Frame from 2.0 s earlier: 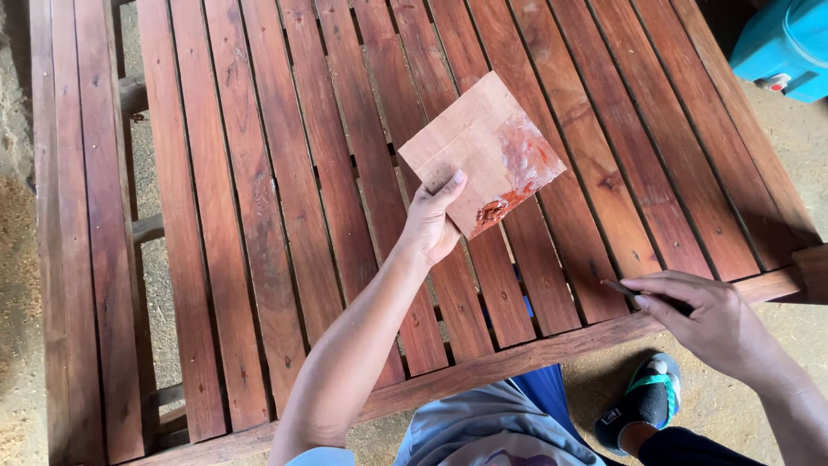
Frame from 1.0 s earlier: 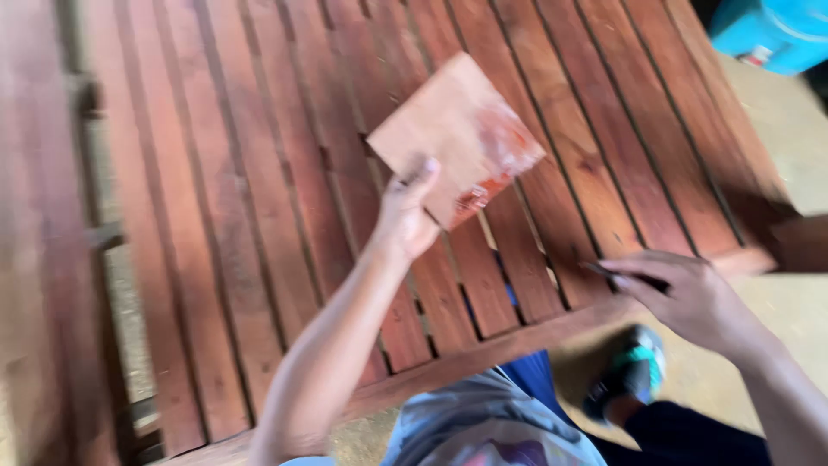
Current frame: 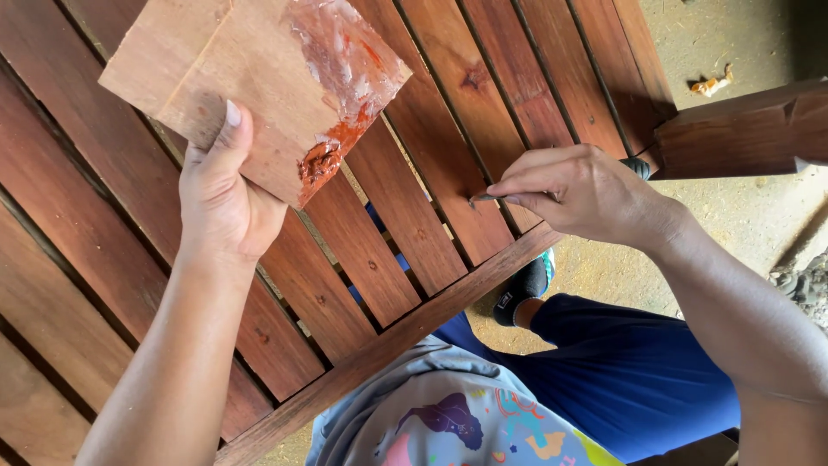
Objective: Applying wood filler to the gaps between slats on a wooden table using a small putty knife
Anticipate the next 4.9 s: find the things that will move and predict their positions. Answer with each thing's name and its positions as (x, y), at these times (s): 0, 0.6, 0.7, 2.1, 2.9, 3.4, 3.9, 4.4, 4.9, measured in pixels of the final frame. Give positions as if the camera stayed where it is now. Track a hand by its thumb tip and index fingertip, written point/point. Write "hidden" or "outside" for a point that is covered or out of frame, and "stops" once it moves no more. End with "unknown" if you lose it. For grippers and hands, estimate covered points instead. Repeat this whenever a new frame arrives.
square plywood board with wood filler: (259, 78) (258, 80) (255, 82) (254, 90) (270, 87) (296, 120) (259, 130) (352, 41) (411, 26)
small putty knife with black handle: (537, 193) (521, 203) (529, 229) (539, 175) (621, 273) (686, 377) (724, 313) (730, 274) (557, 146)
left hand: (239, 93)/(231, 71) (237, 106)/(240, 68) (237, 106)/(240, 69) (238, 109)/(238, 67) (253, 114)/(251, 68) (262, 136)/(271, 71) (234, 158)/(227, 102) (314, 42)/outside (332, 13)/outside
right hand: (507, 192)/(494, 198) (508, 207)/(493, 194) (497, 219)/(486, 195) (516, 174)/(494, 185) (561, 251)/(543, 224) (651, 354)/(639, 328) (705, 302)/(694, 280) (705, 268)/(694, 245) (541, 163)/(517, 165)

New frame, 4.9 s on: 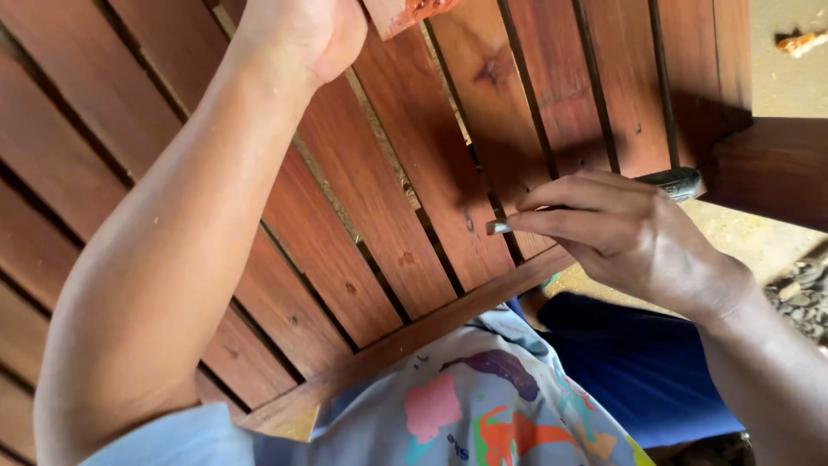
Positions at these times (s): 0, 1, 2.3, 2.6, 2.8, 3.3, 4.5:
square plywood board with wood filler: (404, 13) (441, 9) hidden (487, 51) (586, 52) (651, 67) (494, 40)
small putty knife with black handle: (569, 207) (552, 203) (570, 309) (728, 309) (658, 298) (662, 317) (653, 251)
left hand: outside (351, 136)/(351, 124) unknown
right hand: (546, 222)/(516, 224) (530, 218)/(492, 222) (531, 282)/(515, 248) (696, 273)/(721, 231) (628, 298)/(644, 261) (623, 311)/(627, 275) (627, 245)/(610, 220)

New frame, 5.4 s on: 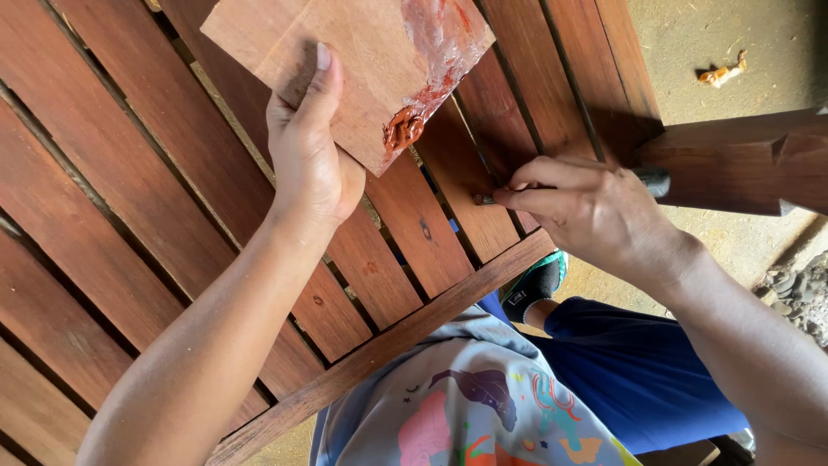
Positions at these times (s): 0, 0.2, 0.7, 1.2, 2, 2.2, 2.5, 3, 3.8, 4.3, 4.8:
square plywood board with wood filler: (356, 58) (355, 58) (353, 63) (353, 64) (353, 66) (354, 65) (355, 67) (346, 42) (343, 48) (344, 56) (338, 66)
small putty knife with black handle: (543, 192) (535, 204) (533, 266) (548, 144) (555, 149) (538, 201) (546, 254) (582, 272) (557, 342) (583, 156) (555, 157)
left hand: (327, 54)/(332, 42) (325, 51)/(333, 34) (324, 53)/(329, 28) (326, 53)/(327, 35) (320, 54)/(320, 34) (322, 53)/(323, 35) (325, 56)/(323, 40) (313, 59)/(312, 28) (325, 67)/(311, 35) (321, 67)/(320, 46) (318, 69)/(318, 53)
right hand: (523, 193)/(499, 198) (521, 202)/(504, 191) (498, 235)/(490, 212) (507, 165)/(493, 161) (537, 157)/(493, 179) (523, 194)/(498, 190) (502, 236)/(491, 207) (531, 242)/(517, 216) (532, 341)/(510, 324) (543, 166)/(517, 181) (523, 173)/(486, 189)

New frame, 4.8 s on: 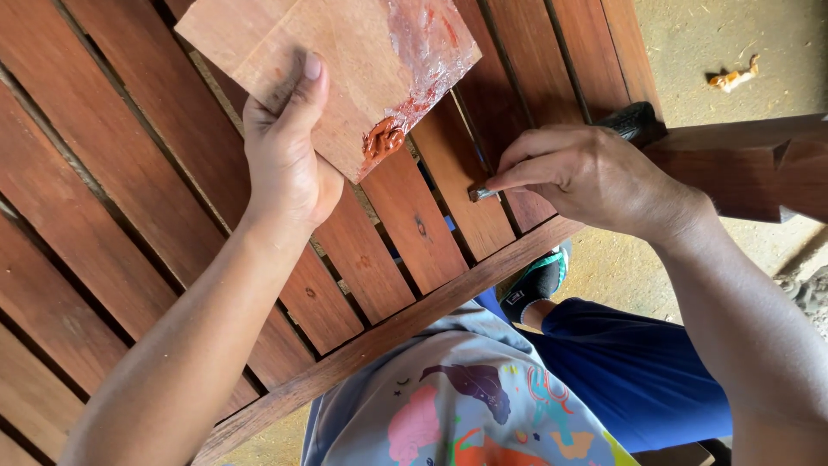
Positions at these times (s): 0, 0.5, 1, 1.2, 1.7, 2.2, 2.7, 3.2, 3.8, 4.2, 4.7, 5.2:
square plywood board with wood filler: (336, 62) (336, 60) (333, 64) (335, 61) (439, 53) (520, 77) (519, 79) (536, 64) outside (369, 1) (363, 5) (367, 9)
small putty knife with black handle: (554, 159) (534, 201) (536, 268) (548, 274) (698, 287) (598, 324) (603, 297) (600, 263) (616, 195) (590, 184) (595, 192) (566, 250)
left hand: (316, 64)/(317, 48) (317, 63)/(319, 46) (313, 61)/(319, 40) (316, 62)/(319, 46) (413, 83)/(408, 27) (476, 115)/(482, 73) (480, 83)/(470, 68) (519, 87)/(498, 62) (349, 4)/outside outside outside outside
right hand: (521, 174)/(483, 190) (517, 199)/(503, 187) (490, 238)/(482, 210) (498, 244)/(493, 220) (661, 253)/(674, 213) (568, 284)/(575, 246) (563, 267)/(562, 255) (589, 244)/(571, 230) (584, 182)/(565, 166) (568, 173)/(550, 162) (568, 183)/(542, 174) (525, 207)/(524, 190)

